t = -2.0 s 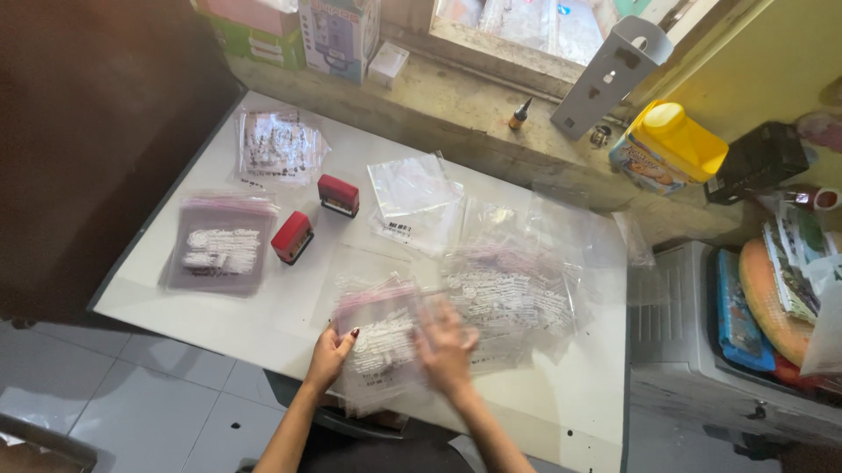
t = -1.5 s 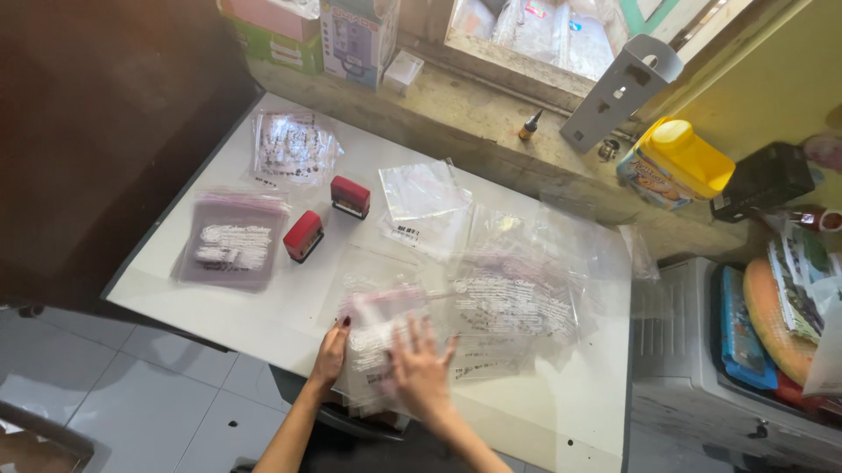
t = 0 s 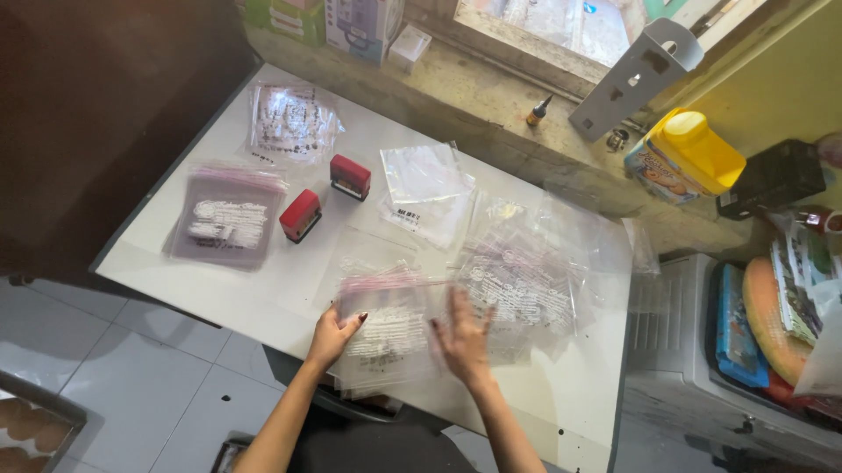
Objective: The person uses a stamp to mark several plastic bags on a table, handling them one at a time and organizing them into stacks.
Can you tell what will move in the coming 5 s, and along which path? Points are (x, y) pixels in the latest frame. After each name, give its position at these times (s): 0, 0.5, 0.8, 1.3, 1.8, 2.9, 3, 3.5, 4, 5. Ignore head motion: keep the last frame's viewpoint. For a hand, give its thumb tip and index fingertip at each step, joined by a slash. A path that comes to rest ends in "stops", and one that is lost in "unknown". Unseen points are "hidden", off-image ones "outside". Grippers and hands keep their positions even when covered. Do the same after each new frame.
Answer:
left hand: (364, 320)/(357, 306) (349, 300)/(359, 303) (360, 317)/(356, 306) (352, 303)/(360, 310) (358, 312)/(356, 303) (351, 316)/(352, 320) (352, 319)/(355, 310) (352, 302)/(356, 299) (353, 318)/(353, 311) (355, 317)/(357, 307)
right hand: (431, 316)/(450, 282) (397, 351)/(391, 321) (453, 313)/(465, 286) (364, 354)/(369, 320) (483, 306)/(488, 282) (383, 356)/(383, 319) (459, 311)/(469, 278) (401, 344)/(399, 313) (494, 309)/(501, 287) (455, 314)/(459, 300)

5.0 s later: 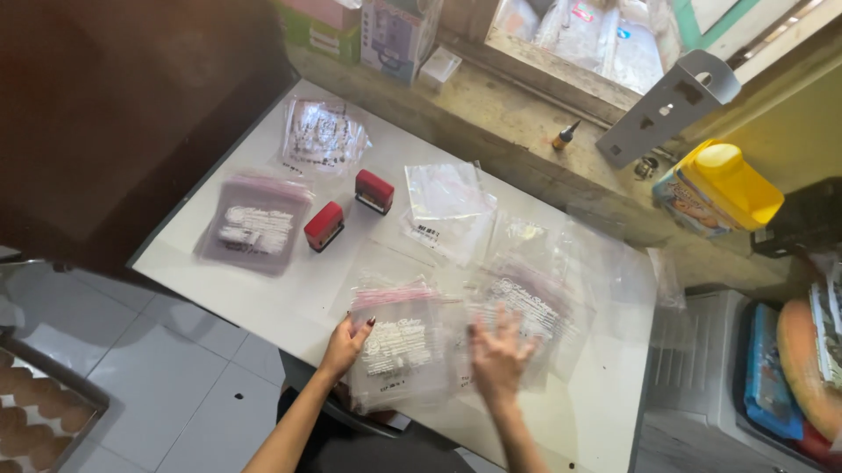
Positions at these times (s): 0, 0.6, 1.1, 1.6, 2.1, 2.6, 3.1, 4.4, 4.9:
left hand: (368, 327)/(371, 317) (371, 330)/(370, 319) (359, 314)/(375, 310) (371, 332)/(372, 322) (381, 326)/(368, 343) (380, 335)/(379, 342) (378, 331)/(377, 334) (364, 324)/(373, 321) (381, 332)/(381, 322)
right hand: (468, 329)/(473, 314) (505, 318)/(523, 296) (382, 367)/(384, 334) (516, 333)/(519, 310) (386, 392)/(392, 351) (482, 340)/(483, 326) (418, 362)/(420, 335) (435, 355)/(432, 329) (503, 329)/(513, 305)

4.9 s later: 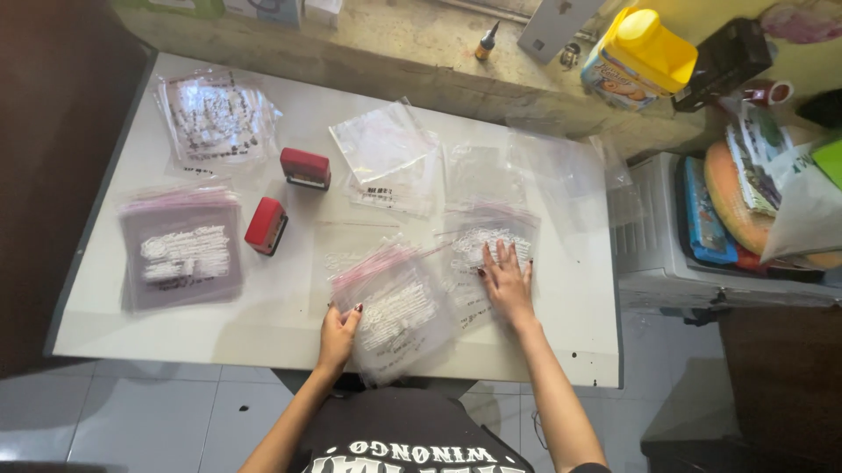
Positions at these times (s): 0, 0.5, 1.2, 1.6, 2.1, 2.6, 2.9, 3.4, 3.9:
stack of printed clear bags with pink strips: (395, 313) (393, 315) (386, 312) (394, 316) (391, 314) (380, 311) (371, 313) stops
loose bunch of printed clear bags: (488, 255) (488, 255) (488, 255) (488, 255) (488, 255) (468, 274) (473, 275) (463, 281) (440, 292)
left hand: (360, 311)/(356, 301) (366, 313)/(359, 305) (344, 305)/(354, 298) (365, 316)/(354, 300) (365, 319)/(358, 307) (347, 315)/(339, 301) (336, 314)/(327, 294) stops
right hand: (480, 271)/(482, 245) (420, 310)/(420, 269) (402, 351)/(392, 315) (481, 277)/(478, 266) (417, 330)/(417, 292) (465, 287)/(464, 266) (444, 296)/(454, 261) (463, 291)/(494, 259) (465, 308)/(481, 290)

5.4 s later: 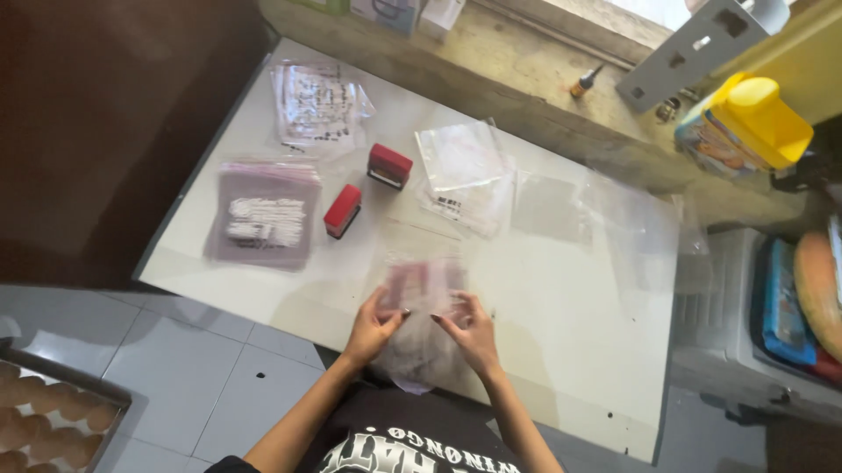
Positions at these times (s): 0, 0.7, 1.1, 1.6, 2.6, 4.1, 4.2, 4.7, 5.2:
stack of printed clear bags with pink strips: (424, 315) (450, 331) (462, 333) (509, 321) (487, 309) (276, 215) stops
single printed clear plastic bag: (418, 256) (418, 256) (418, 256) (418, 256) (418, 256) (418, 256) (418, 256) (387, 243) (279, 220)
left hand: (401, 320)/(384, 289) (419, 314)/(418, 291) (439, 322)/(434, 293) (497, 307)/(481, 299) (457, 316)/(450, 281) (378, 284)/(373, 261) (401, 293)/(382, 259) (366, 287)/(369, 274) (247, 254)/(226, 229)
right hand: (432, 319)/(450, 295) (498, 353)/(489, 340) (480, 351)/(482, 348) (521, 326)/(537, 315) (508, 324)/(515, 318) (409, 301)/(431, 259) (413, 299)/(421, 269) (425, 305)/(439, 270) (427, 304)/(440, 270)

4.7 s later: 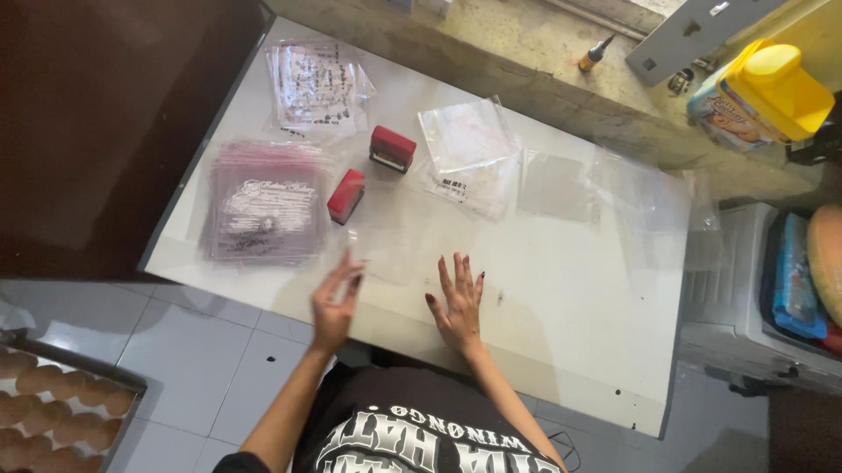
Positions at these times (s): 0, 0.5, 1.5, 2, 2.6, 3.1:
single printed clear plastic bag: (383, 234) (273, 210) stops
left hand: (363, 279)/(365, 266) (242, 246)/(219, 220) (379, 324)/(371, 295) (373, 327)/(366, 297) (371, 322)/(366, 292) (383, 325)/(377, 298)
right hand: (424, 296)/(438, 260) (426, 295)/(439, 260) (474, 353)/(483, 324) (472, 350)/(480, 322) (469, 348)/(478, 319) (367, 231)/(361, 183)

